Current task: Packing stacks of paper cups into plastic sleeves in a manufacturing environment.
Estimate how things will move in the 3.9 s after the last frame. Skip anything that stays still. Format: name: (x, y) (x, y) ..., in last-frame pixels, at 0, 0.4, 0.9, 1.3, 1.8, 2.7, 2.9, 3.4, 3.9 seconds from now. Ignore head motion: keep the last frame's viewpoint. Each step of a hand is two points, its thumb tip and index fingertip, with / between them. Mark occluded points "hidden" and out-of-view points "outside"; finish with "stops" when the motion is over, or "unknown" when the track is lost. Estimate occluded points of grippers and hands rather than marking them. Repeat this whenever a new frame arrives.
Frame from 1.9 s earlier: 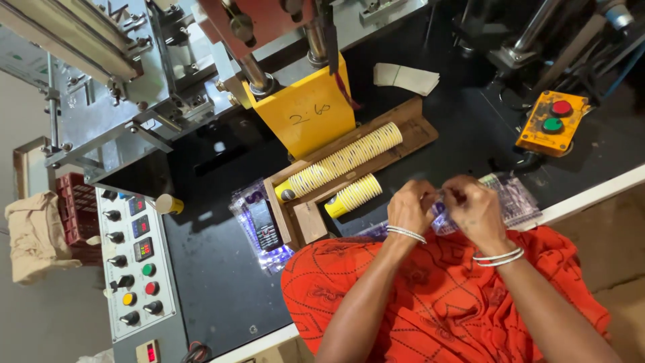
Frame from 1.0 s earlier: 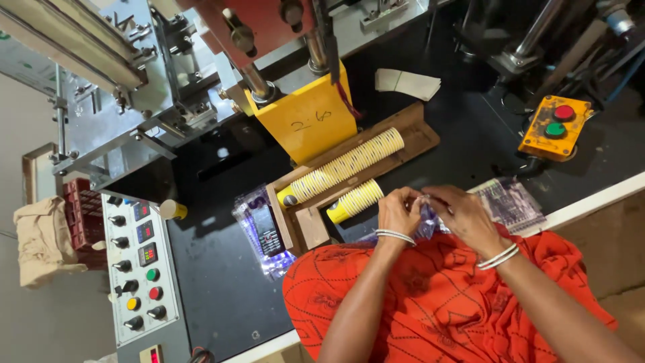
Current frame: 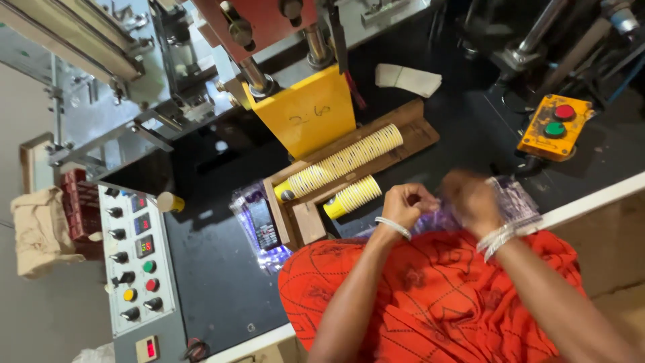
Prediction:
long stack of yellow paper cups: (341, 162) (341, 162) (359, 154) (463, 297) (509, 348) outside outside (489, 310) (530, 309)
clear plastic sleeve with purple print: (433, 217) (367, 192) (340, 206) (389, 243) (397, 234) (467, 248) (462, 243) (465, 249) (492, 269)
left hand: (429, 207)/(429, 204) (336, 176)/(336, 176) (307, 172)/(305, 178) (374, 187)/(374, 189) (367, 199)/(362, 198) (468, 194)/(463, 194) (474, 213)/(483, 217) outside (566, 352)/(573, 345)
right hand: (448, 190)/(445, 190) (441, 152)/(437, 155) (409, 165)/(408, 129) (483, 292)/(456, 264) (455, 245)/(435, 235) (525, 268)/(465, 258) (511, 280)/(457, 265) (510, 324)/(501, 310) (527, 333)/(513, 322)

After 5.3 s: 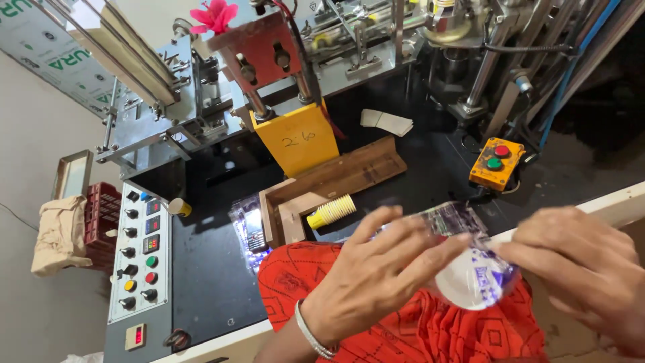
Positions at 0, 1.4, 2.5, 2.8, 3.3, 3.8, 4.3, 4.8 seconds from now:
long stack of yellow paper cups: (466, 277) (452, 293) (444, 289) (439, 279) (442, 288) (461, 300) (450, 292) (456, 292)
clear plastic sleeve with purple print: (474, 277) (455, 293) (448, 289) (440, 279) (444, 288) (463, 300) (452, 292) (458, 292)
left hand: (428, 261)/(431, 248) (459, 262)/(463, 253) (431, 246)/(425, 237) (425, 241)/(427, 236) (448, 243)/(443, 239) (466, 269)/(464, 261) (435, 274)/(443, 266) (459, 329)/(456, 273)
right hand: (529, 274)/(509, 241) (467, 243)/(466, 242) (446, 269)/(444, 253) (419, 280)/(430, 224) (471, 252)/(464, 217) (500, 281)/(491, 260) (488, 291)/(486, 272) (485, 292)/(483, 273)

